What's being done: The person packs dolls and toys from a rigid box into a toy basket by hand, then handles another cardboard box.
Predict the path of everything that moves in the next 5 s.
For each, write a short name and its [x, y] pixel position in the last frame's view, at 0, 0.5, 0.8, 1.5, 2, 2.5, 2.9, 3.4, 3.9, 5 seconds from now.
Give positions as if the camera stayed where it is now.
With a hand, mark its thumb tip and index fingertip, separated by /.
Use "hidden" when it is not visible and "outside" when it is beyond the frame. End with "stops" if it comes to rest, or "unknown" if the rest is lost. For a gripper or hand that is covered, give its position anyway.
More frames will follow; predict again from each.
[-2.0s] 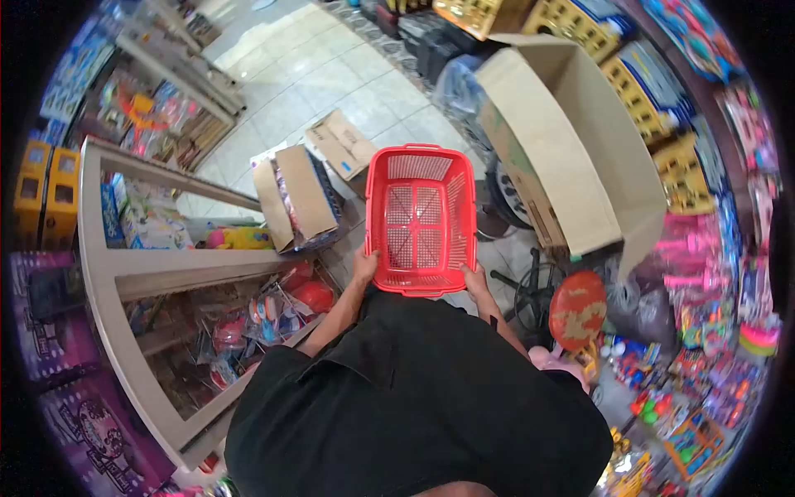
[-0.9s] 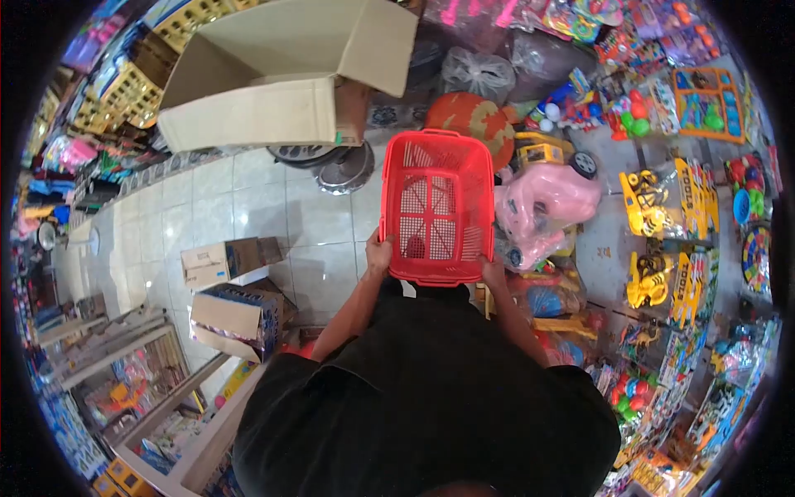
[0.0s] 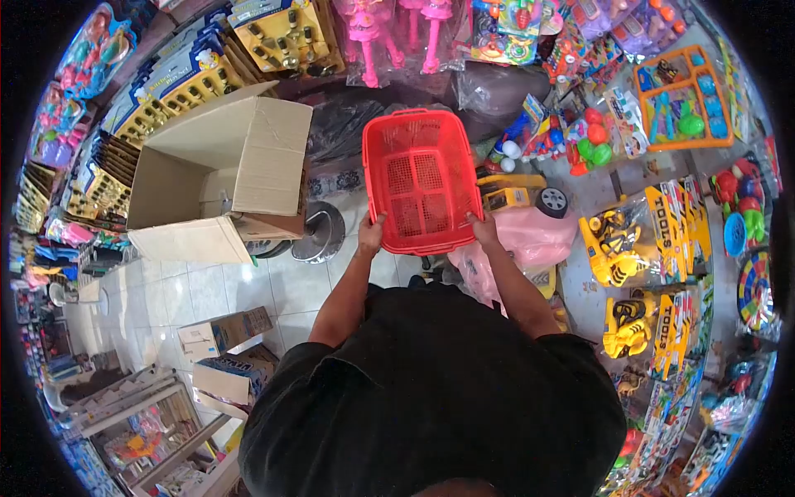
large empty cardboard box: [221, 178] [221, 178] [221, 178] [221, 178] [221, 178] [221, 178] [217, 180] [219, 179] [216, 184] [205, 221]
left hand: [382, 213]/[382, 206] [405, 222]/[395, 216] [428, 227]/[420, 227] [355, 336]/[350, 340] [312, 318]/[311, 323] [156, 237]/[142, 240] [168, 216]/[148, 222] [174, 227]/[152, 230] [184, 248]/[167, 254] [203, 285]/[183, 283]
right hand: [468, 211]/[469, 208] [472, 220]/[484, 216] [485, 206]/[490, 202] [432, 301]/[433, 304] [383, 255]/[384, 254] [289, 116]/[297, 107] [246, 129]/[256, 107] [257, 133]/[273, 110] [249, 153]/[267, 101] [229, 152]/[233, 147]

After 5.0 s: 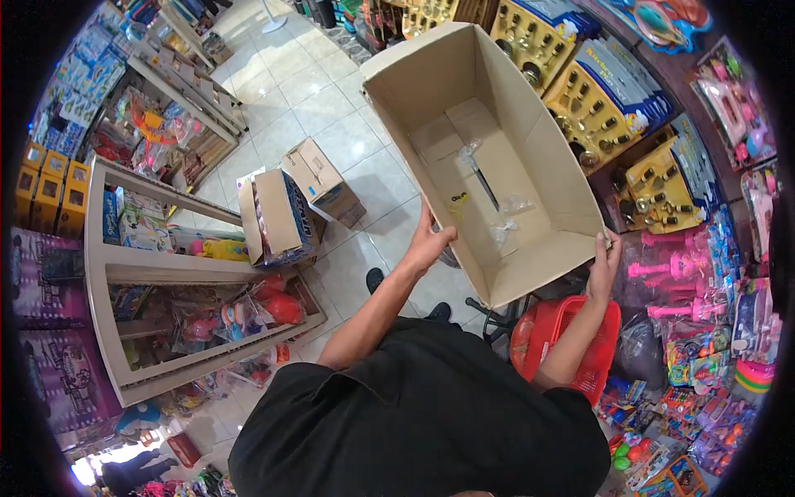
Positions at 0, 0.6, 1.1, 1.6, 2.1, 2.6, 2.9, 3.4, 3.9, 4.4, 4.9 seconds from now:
large empty cardboard box: [481, 168] [331, 120] [296, 143] [291, 146] [297, 158] stops
left hand: [453, 234]/[430, 190] [276, 162]/[266, 155] [249, 175]/[242, 172] [243, 176]/[239, 183] [239, 230]/[245, 230] [335, 330]/[345, 337] [325, 341]/[330, 348] [287, 325]/[294, 326] [294, 319]/[297, 323] [256, 269]/[261, 271] [238, 179]/[230, 183]
right hand: [601, 235]/[601, 230] [396, 140]/[401, 125] [340, 145]/[346, 133] [321, 146]/[345, 134] [363, 142]/[384, 145] [391, 266]/[398, 271] [387, 264]/[391, 270] [339, 289]/[344, 289] [292, 291]/[299, 289] [235, 214]/[244, 208] [244, 209]/[251, 206]

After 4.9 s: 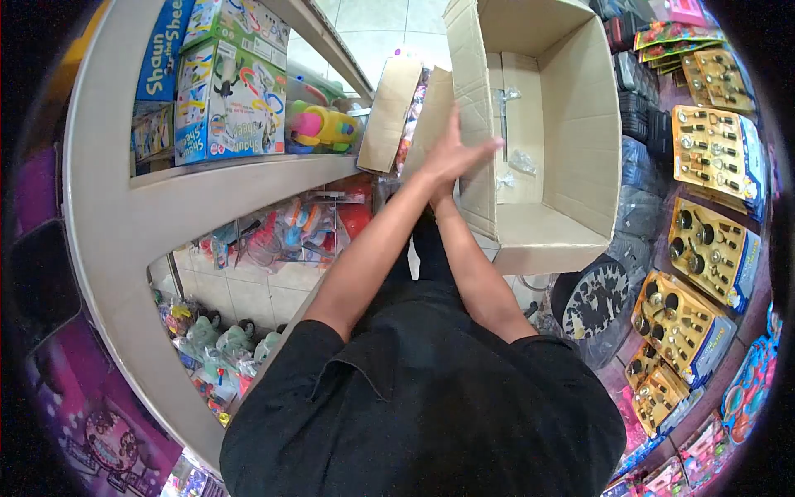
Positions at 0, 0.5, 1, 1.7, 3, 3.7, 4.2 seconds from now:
large empty cardboard box: [534, 137] [542, 135] [556, 141] [552, 151] stops
cardboard toy box with blue printed sides: [402, 118] [402, 118] [402, 118] [415, 122] [420, 148] [417, 199] [417, 248]
left hand: [493, 144]/[451, 106] [511, 148]/[482, 106] [523, 151]/[496, 107] [404, 131]/[385, 122] [397, 158]/[383, 155] [397, 226]/[382, 221] [397, 283]/[383, 275]
right hand: [435, 146]/[439, 139] [456, 145]/[459, 139] [467, 141]/[471, 137] [444, 138]/[456, 142] [437, 171]/[453, 162] [441, 233]/[462, 217] [441, 287]/[461, 264]

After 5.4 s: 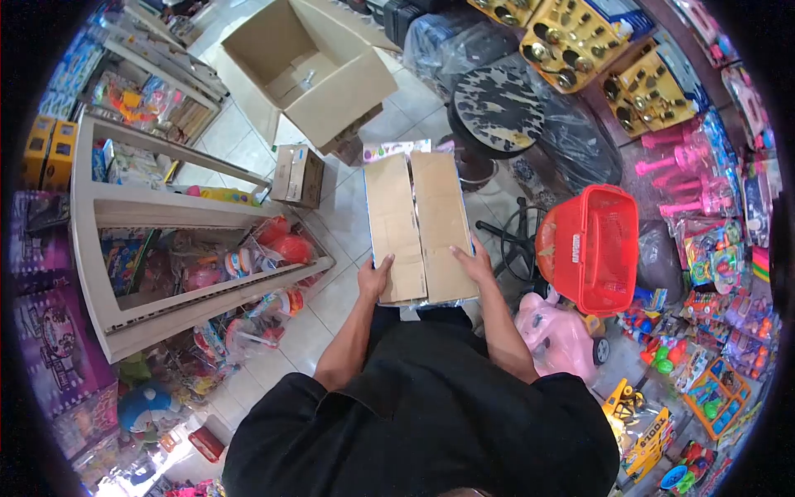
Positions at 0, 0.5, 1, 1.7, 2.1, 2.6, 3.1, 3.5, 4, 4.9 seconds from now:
cardboard toy box with blue printed sides: [420, 226] [465, 187] [492, 162] [517, 52] [528, 67] [535, 66] [535, 62] [538, 61] [544, 48] [542, 56]
left hand: [390, 257]/[383, 256] [430, 215]/[416, 217] [445, 185]/[429, 183] [487, 66]/[476, 72] [517, 102]/[508, 102] [520, 84]/[544, 53] [534, 73]/[538, 46] [516, 35]/[525, 27] [541, 5]/outside [536, 25]/[542, 8]
right hand: [452, 250]/[468, 229] [507, 214]/[521, 194] [538, 195]/[548, 178] [563, 69]/[570, 60] [566, 89]/[571, 77] [559, 79]/[569, 70] [555, 67]/[560, 55] [557, 75]/[560, 58] [594, 50]/[596, 47] [550, 60]/[563, 60]

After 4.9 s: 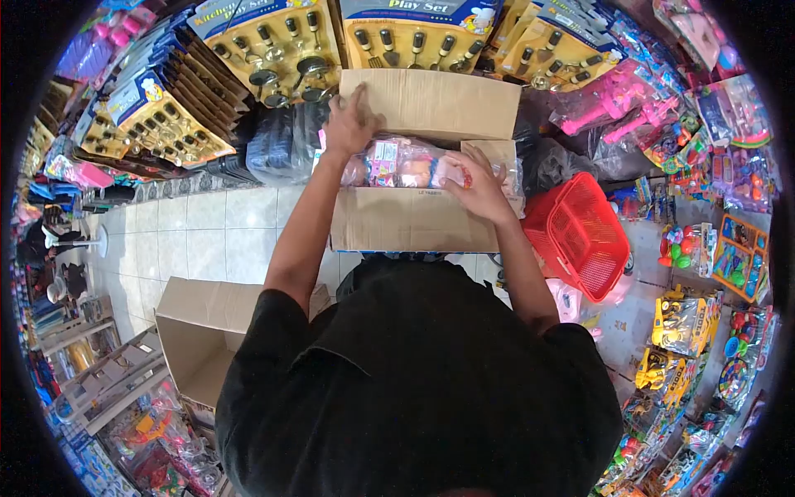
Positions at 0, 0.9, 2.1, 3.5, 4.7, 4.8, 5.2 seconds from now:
cardboard toy box with blue printed sides: [426, 174] [423, 178] [432, 214] [432, 210] [424, 200] stops
bagged doll in orange floral dress: [425, 169] [425, 169] [425, 169] [425, 169] [403, 187] stops
left hand: [377, 119]/[361, 84] [375, 130]/[363, 99] [413, 294]/[403, 272] [416, 210]/[408, 180] [468, 230]/[456, 179] [454, 230]/[452, 178] [443, 224]/[446, 180]
right hand: [444, 185]/[451, 156] [449, 212]/[459, 184] [459, 280]/[461, 267] [492, 214]/[501, 188] [477, 179]/[472, 165] [475, 189]/[466, 168] [477, 201]/[466, 176]

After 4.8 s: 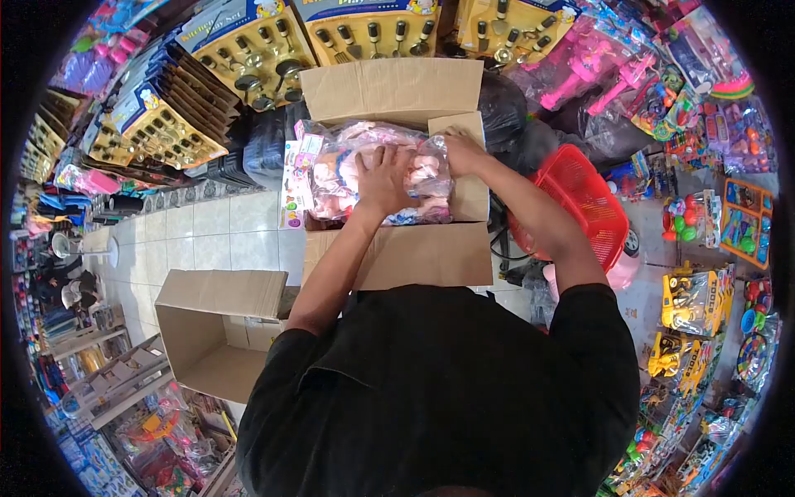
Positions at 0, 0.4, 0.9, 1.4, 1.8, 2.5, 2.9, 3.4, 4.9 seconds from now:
bagged doll in orange floral dress: [375, 169] [372, 169] [369, 165] [363, 149] [359, 148] [389, 167] [389, 167] [393, 164] [399, 163]
left hand: [419, 200]/[411, 149] [408, 195]/[407, 152] [401, 190]/[398, 149] [390, 168]/[379, 129] [390, 163]/[379, 125] [368, 162]/[332, 129] [340, 179]/[298, 167] [350, 174]/[311, 157] [358, 179]/[348, 176]
right hand: [445, 163]/[435, 144] [447, 174]/[436, 152] [454, 193]/[436, 159] [453, 188]/[433, 158] [484, 167]/[475, 157] [488, 163]/[494, 147] [475, 155]/[475, 144] [419, 186]/[404, 143] [445, 156]/[455, 120]

